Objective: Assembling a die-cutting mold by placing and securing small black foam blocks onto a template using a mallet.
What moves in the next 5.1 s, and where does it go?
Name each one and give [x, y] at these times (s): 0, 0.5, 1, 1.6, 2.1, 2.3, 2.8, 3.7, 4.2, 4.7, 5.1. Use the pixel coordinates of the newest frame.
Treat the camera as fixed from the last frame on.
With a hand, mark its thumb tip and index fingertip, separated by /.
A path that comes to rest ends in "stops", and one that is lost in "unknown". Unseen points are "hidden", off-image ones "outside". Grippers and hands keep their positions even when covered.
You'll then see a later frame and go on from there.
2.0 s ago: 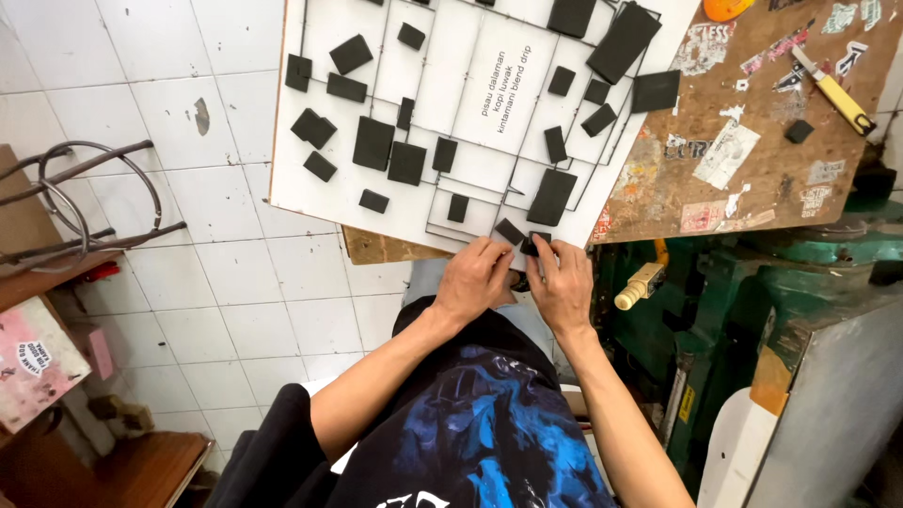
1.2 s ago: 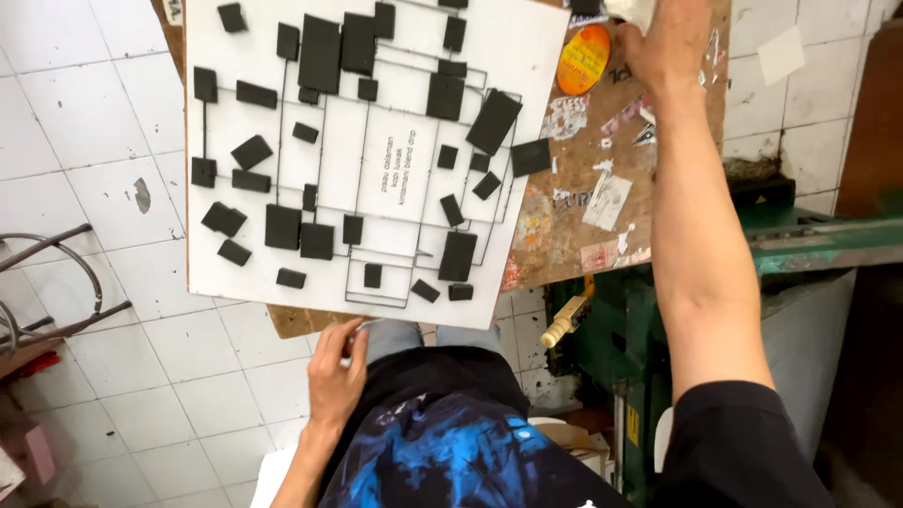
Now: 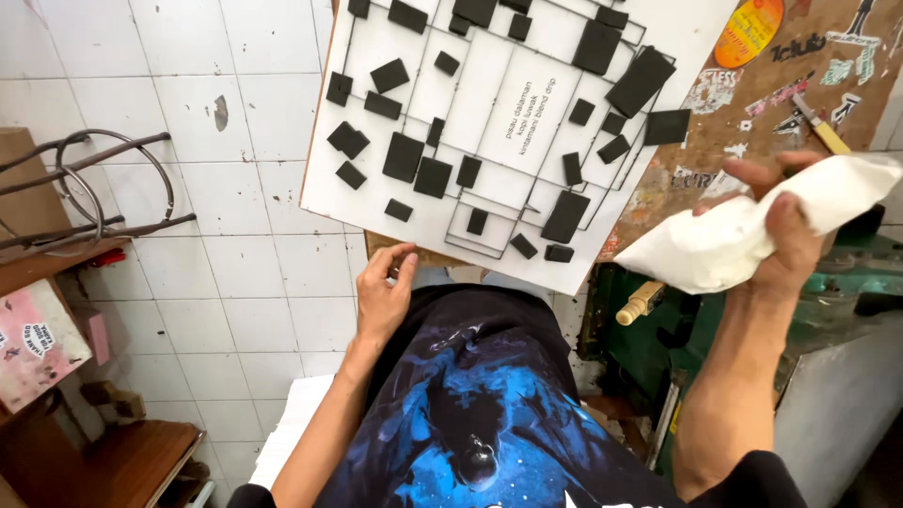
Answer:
white plastic glue bag: [734, 237] [549, 328] [564, 225] [568, 159] [564, 154] [551, 151] [552, 149] [557, 155] [558, 166] [652, 178] [776, 99]
left hand: [413, 258]/[415, 250] [287, 201]/[285, 184] [337, 227]/[331, 208] [332, 228]/[331, 220] [316, 221]/[317, 216] [309, 220]/[314, 215] [306, 218]/[311, 213] [303, 217]/[308, 213] [307, 218]/[309, 217] [312, 220]/[313, 219] [335, 217]/[329, 213]
right hand: [776, 206]/[774, 180] [567, 288]/[566, 286] [556, 182]/[574, 181] [550, 130]/[584, 141] [546, 117]/[578, 126] [535, 119]/[567, 109] [542, 99]/[570, 123] [553, 106]/[579, 131] [555, 130]/[578, 136] [642, 146]/[671, 149] [769, 90]/[792, 70]

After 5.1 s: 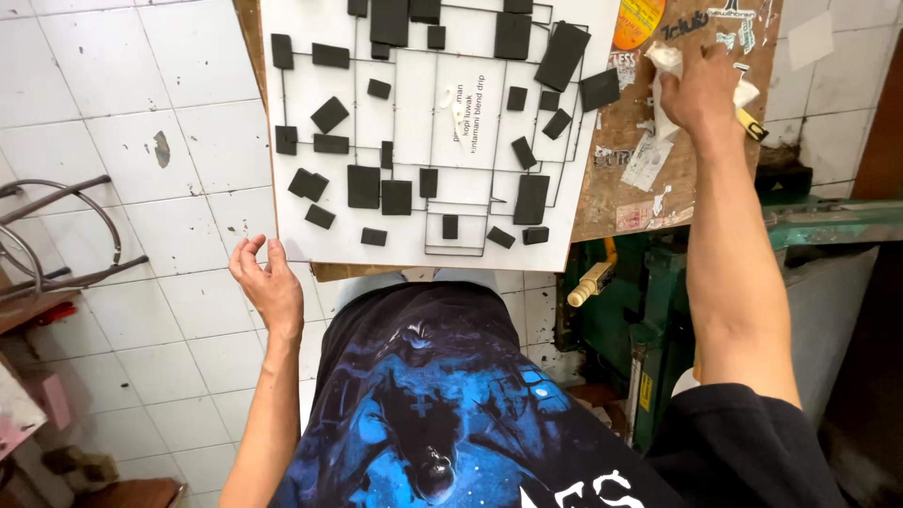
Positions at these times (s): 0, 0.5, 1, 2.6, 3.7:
white plastic glue bag: [669, 87] [716, 84] [716, 84] hidden hidden
large black foam block: [562, 55] [556, 52] [472, 214] [526, 382] hidden
left hand: [273, 243]/[268, 239] [397, 206]/[382, 195] [479, 187]/[497, 189] [568, 398]/[557, 389] unknown
right hand: [665, 79]/[682, 60] [547, 88]/[583, 8] [486, 250]/[524, 152] outside outside

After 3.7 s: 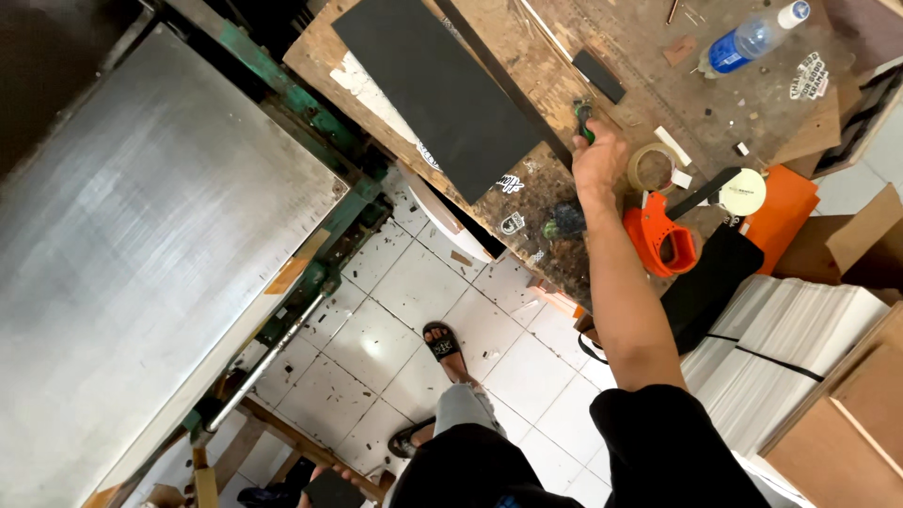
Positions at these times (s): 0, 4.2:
right hand: [580, 136]/[587, 123] [642, 105]/[629, 126]

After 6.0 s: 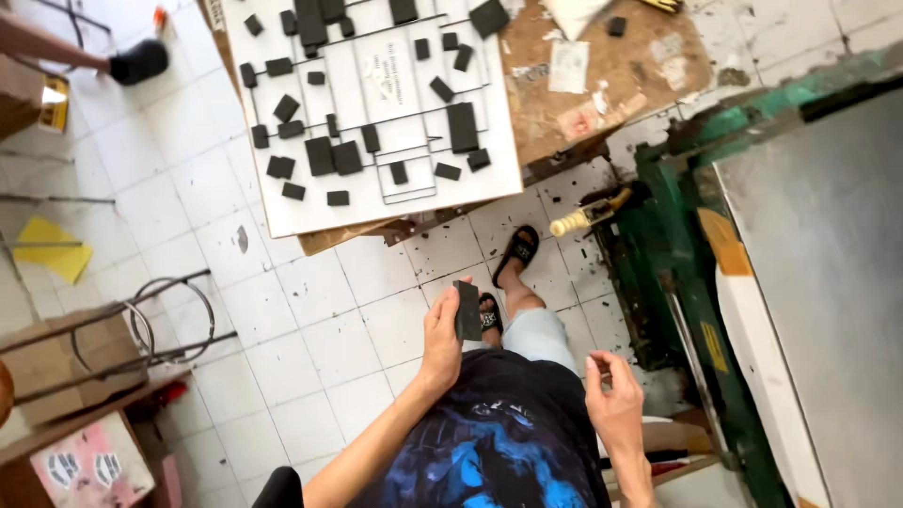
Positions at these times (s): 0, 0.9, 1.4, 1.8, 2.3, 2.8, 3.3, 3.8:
large black foam block: [467, 310] [362, 191] [288, 126] [290, 89] [317, 82] [291, 61] [293, 68] [298, 72]
small black foam block: [442, 89] [424, 63] [341, 82] [249, 22] [267, 13] [264, 23] [281, 33] [268, 34]
left hand: [451, 289]/[471, 279] [333, 179]/[350, 171] [262, 119]/[285, 110] [269, 72]/[294, 68] [297, 68]/[314, 59] [286, 52]/[292, 36] [278, 56]/[289, 42] [287, 60]/[293, 43]
right hand: [592, 359]/[592, 352] [439, 93]/[436, 76] [368, 102]/[365, 97] [298, 62]/[277, 53] [299, 51]/[290, 42] [288, 38]/[292, 27] [295, 56]/[290, 40] [282, 46]/[278, 29]

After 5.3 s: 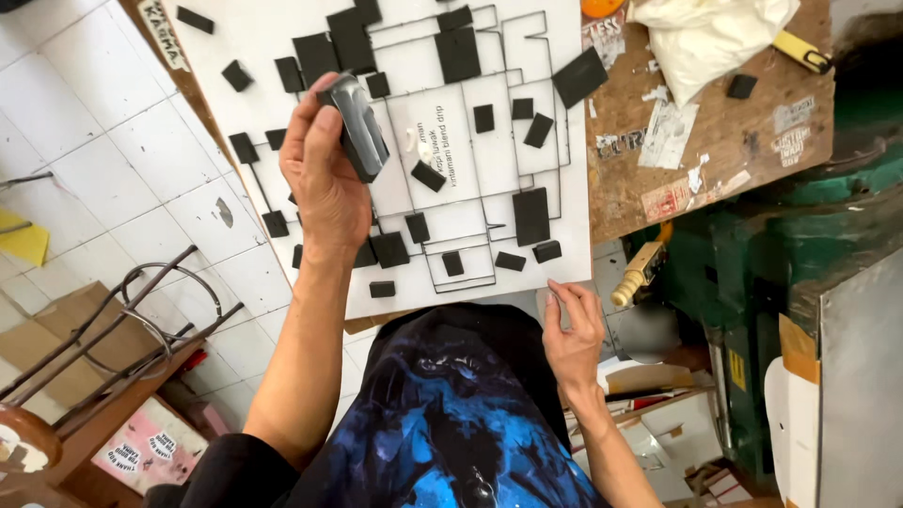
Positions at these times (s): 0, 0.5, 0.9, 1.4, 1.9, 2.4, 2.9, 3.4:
large black foam block: [357, 127] [407, 149] [449, 153] [484, 225] [495, 221] [496, 218] [492, 217] [505, 141]
left hand: [332, 117]/[333, 89] [398, 139]/[373, 114] [455, 140]/[412, 119] [479, 252]/[507, 244] [472, 252]/[496, 208] [483, 250]/[486, 198] [484, 254]/[477, 203] [529, 176]/[454, 130]
right hand: [552, 296]/[548, 281] [576, 255]/[576, 240] [558, 246]/[560, 230] [545, 281]/[547, 265] [521, 289]/[525, 274] [526, 284]/[529, 270] [531, 286]/[532, 272] [538, 186]/[546, 170]

